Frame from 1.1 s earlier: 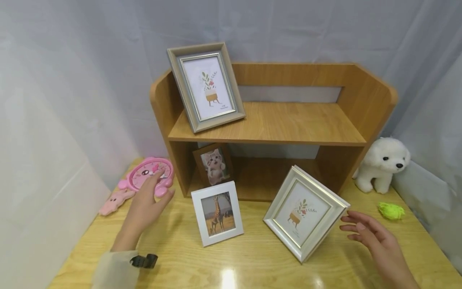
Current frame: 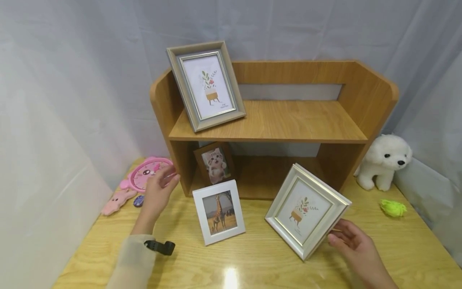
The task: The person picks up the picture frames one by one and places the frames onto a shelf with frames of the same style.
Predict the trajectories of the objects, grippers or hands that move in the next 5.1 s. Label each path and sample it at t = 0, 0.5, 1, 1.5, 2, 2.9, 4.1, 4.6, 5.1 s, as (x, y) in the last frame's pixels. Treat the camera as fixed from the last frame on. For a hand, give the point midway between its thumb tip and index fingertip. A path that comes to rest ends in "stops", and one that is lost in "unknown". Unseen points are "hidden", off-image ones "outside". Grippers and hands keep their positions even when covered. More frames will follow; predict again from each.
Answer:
large cream picture frame with gold trim and plant print: (304, 211) (304, 211) (305, 211) (305, 210) (304, 211) (316, 205) (345, 183) (361, 165) (368, 140)
right hand: (320, 225) (316, 225) (315, 224) (315, 223) (315, 223) (333, 219) (372, 202) (392, 186) (398, 161)

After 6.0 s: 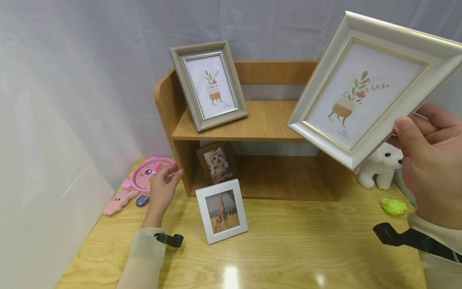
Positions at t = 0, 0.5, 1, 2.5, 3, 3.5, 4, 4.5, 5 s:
large cream picture frame with gold trim and plant print: (361, 94) (346, 82) (335, 82) (326, 84) stops
right hand: (388, 110) (367, 94) (353, 89) (342, 86) (342, 88) (342, 87) (343, 88) (347, 96) (348, 107)

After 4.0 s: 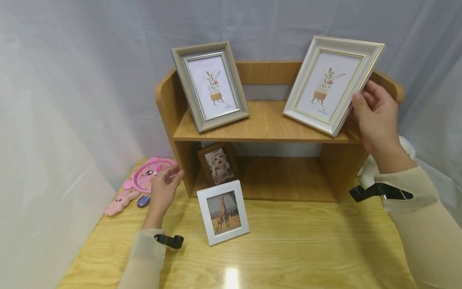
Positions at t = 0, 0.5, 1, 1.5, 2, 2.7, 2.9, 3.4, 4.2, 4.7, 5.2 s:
left hand: (177, 168) (178, 168) (177, 168) (178, 168) (177, 168) (176, 172) (175, 173) (175, 177) (180, 190) (189, 199) (192, 208)
right hand: (346, 89) (349, 97) (351, 108) (354, 123) (351, 145) (349, 160) (349, 162) (349, 167) (356, 171) (355, 165) (351, 164)

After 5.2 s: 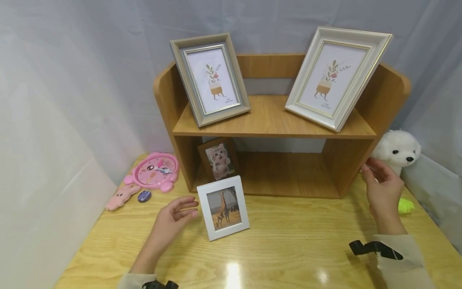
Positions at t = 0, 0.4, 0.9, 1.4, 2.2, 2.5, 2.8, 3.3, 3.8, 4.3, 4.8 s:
small white picture frame with giraffe photo: (224, 208) (224, 208) (224, 208) (224, 208) (226, 207) (230, 205) (235, 202) (248, 193) (268, 183) (280, 178) (291, 173)
left hand: (192, 204) (195, 208) (200, 210) (202, 209) (205, 205) (209, 202) (213, 199) (225, 189) (244, 179) (256, 172) (267, 165)

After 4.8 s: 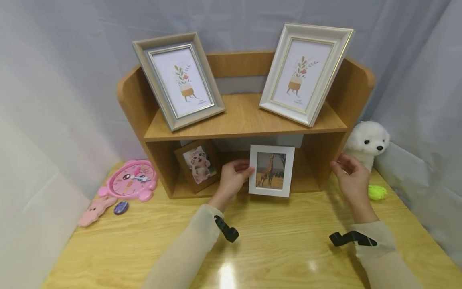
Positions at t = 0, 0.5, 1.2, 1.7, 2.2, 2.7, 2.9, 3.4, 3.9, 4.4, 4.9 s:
small white picture frame with giraffe photo: (271, 171) (276, 166) (282, 164) stops
left hand: (247, 164) (252, 159) (259, 156) (259, 156) (258, 156) (258, 155) (258, 155) (254, 156) (252, 160) (250, 163) (245, 168)

